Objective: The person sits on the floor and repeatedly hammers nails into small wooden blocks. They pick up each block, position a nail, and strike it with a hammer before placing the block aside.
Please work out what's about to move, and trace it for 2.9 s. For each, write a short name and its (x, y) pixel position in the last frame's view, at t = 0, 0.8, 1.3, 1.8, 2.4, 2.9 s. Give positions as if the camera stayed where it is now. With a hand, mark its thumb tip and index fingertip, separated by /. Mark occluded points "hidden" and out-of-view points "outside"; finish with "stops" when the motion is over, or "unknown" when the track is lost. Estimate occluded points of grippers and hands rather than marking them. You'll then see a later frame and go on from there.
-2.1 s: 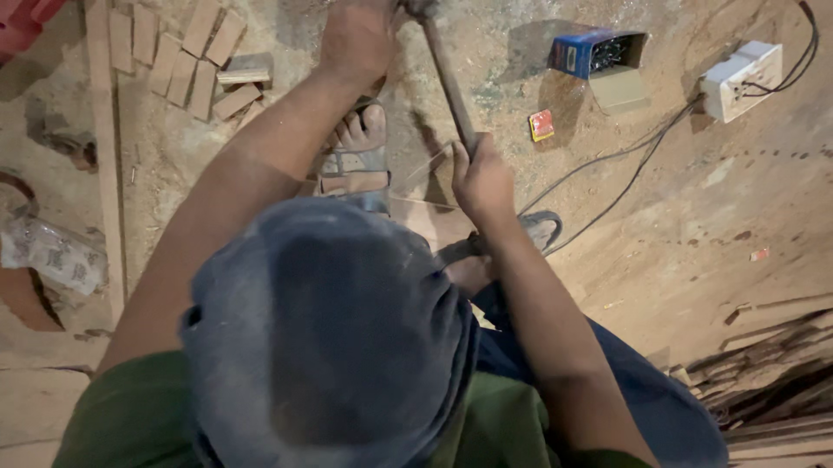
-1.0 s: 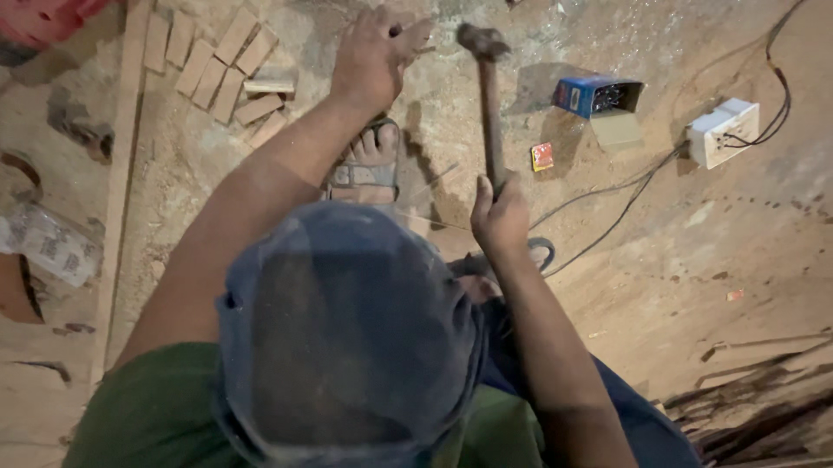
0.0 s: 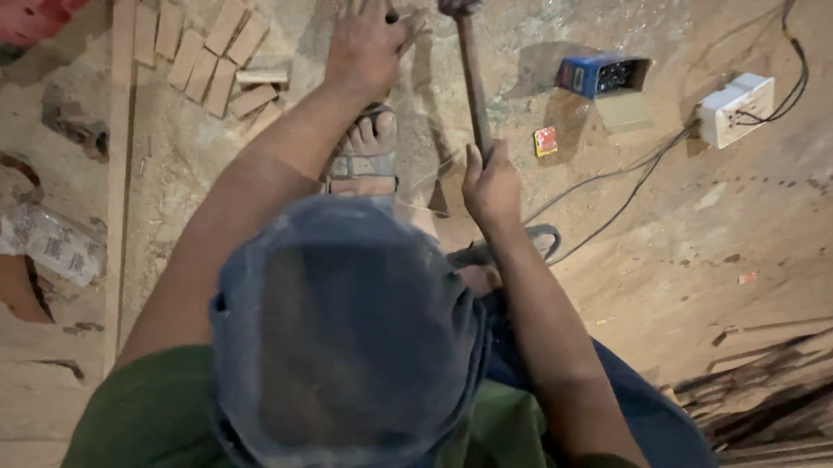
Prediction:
hammer with wooden handle: (474, 78) (527, 147) (507, 105) (531, 120) stops
left hand: (410, 35)/(420, 18) (408, 39)/outside (413, 24)/outside (396, 86)/(391, 78) (372, 75)/(369, 67) (364, 76)/(363, 66)
right hand: (474, 149)/(488, 149) (490, 173)/(494, 166) (492, 162)/(502, 162) (509, 162)/(519, 167) stops

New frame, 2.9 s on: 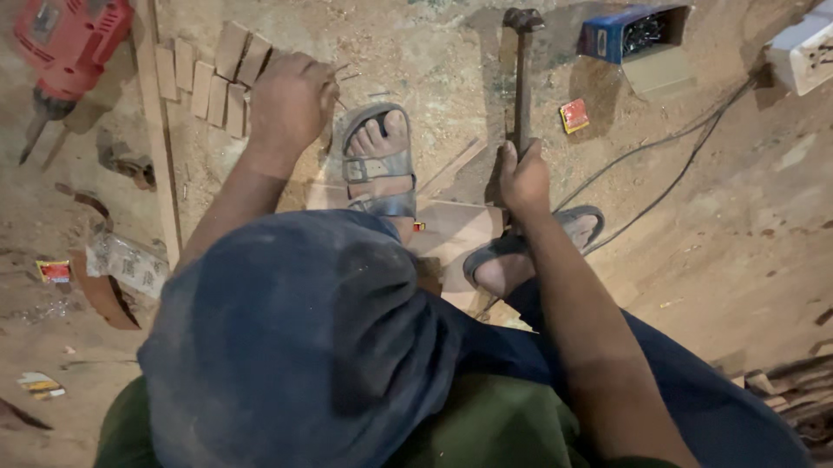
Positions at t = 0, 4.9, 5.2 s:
left hand: (333, 91)/(331, 82) outside (257, 40)/(247, 18)

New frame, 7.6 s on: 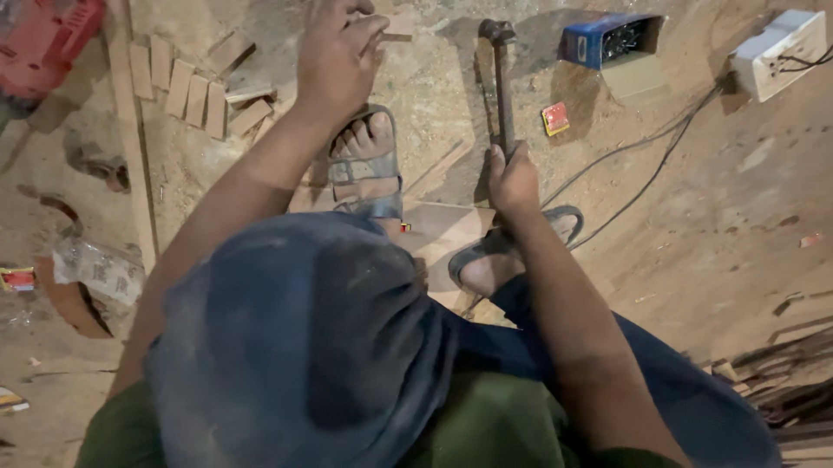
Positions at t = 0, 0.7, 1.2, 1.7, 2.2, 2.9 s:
hammer with wooden handle: (504, 99) (493, 88) (469, 94) (461, 96) (489, 98) (493, 79)
right hand: (495, 148)/(508, 149) (490, 148)/(504, 141) (476, 152)/(491, 140) (472, 152)/(489, 143) (489, 161)/(500, 143) (491, 145)/(504, 142)

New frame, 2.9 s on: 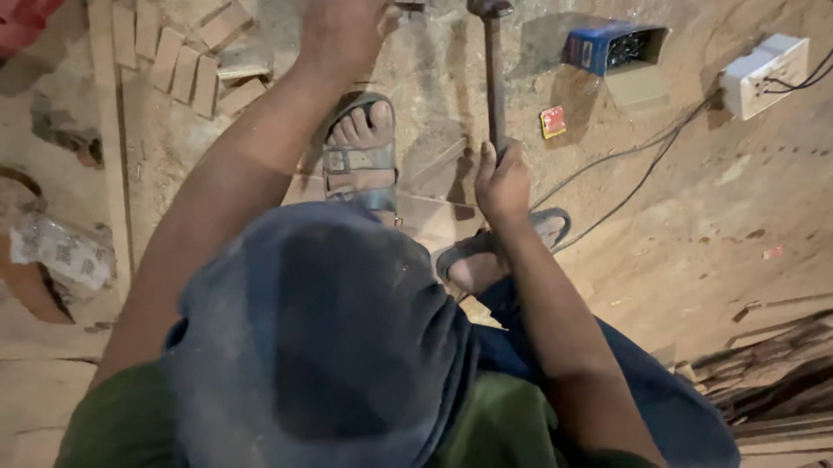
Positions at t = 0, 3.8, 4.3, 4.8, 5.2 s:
hammer with wooden handle: (495, 81) (464, 78) (459, 61) (509, 79) (517, 74)
small wooden block: (406, 5) hidden outside outside outside
small wooden block: (243, 66) (243, 66) (243, 66) (244, 54) (244, 43)
right hand: (486, 146)/(499, 145) (465, 141)/(477, 125) (458, 132)/(471, 126) (501, 133)/(514, 135) (504, 126)/(518, 128)

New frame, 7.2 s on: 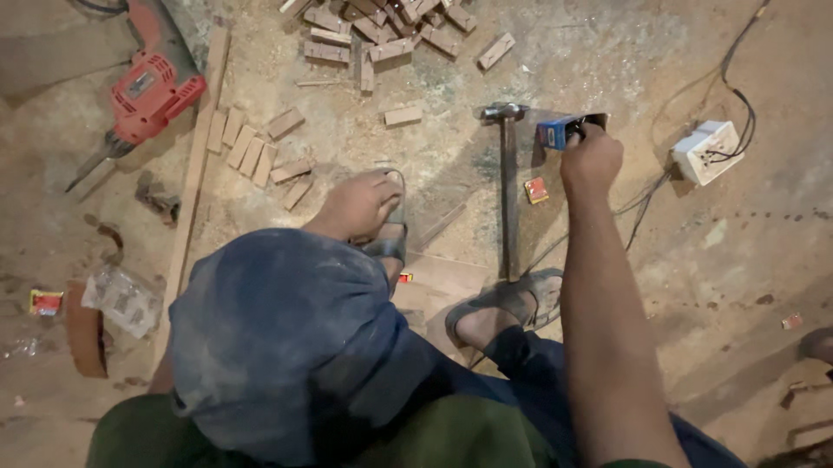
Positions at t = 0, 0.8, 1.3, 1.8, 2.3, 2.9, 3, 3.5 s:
hammer with wooden handle: (509, 179) (509, 179) (509, 179) (495, 159) (501, 160) (522, 158) (518, 160) (534, 211)
bunch of small metal nails: hidden (485, 174) (434, 166) stops
left hand: (395, 202)/(399, 191) (393, 193)/(395, 184) (403, 183)/(404, 173) (405, 178)/(420, 162) (423, 118)/(428, 97) (406, 114)/(405, 101) (407, 125)/(409, 108) (402, 136)/(394, 131)
right hand: (574, 133)/(580, 127) (494, 178)/(496, 170) (473, 198)/(479, 182) (506, 234)/(511, 211) (493, 225)/(501, 203) (513, 237)/(525, 210) (508, 239)/(523, 216) (519, 275)/(535, 262)

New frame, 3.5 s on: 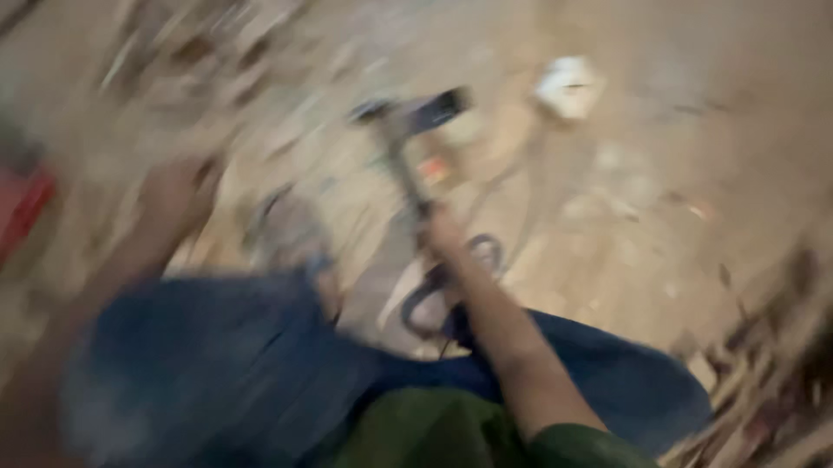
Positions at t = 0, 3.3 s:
hammer with wooden handle: (404, 169) (337, 150)
left hand: (224, 172)/(216, 168) (241, 149)/(242, 132)
right hand: (422, 231)/(430, 213) (355, 190)/(368, 185)

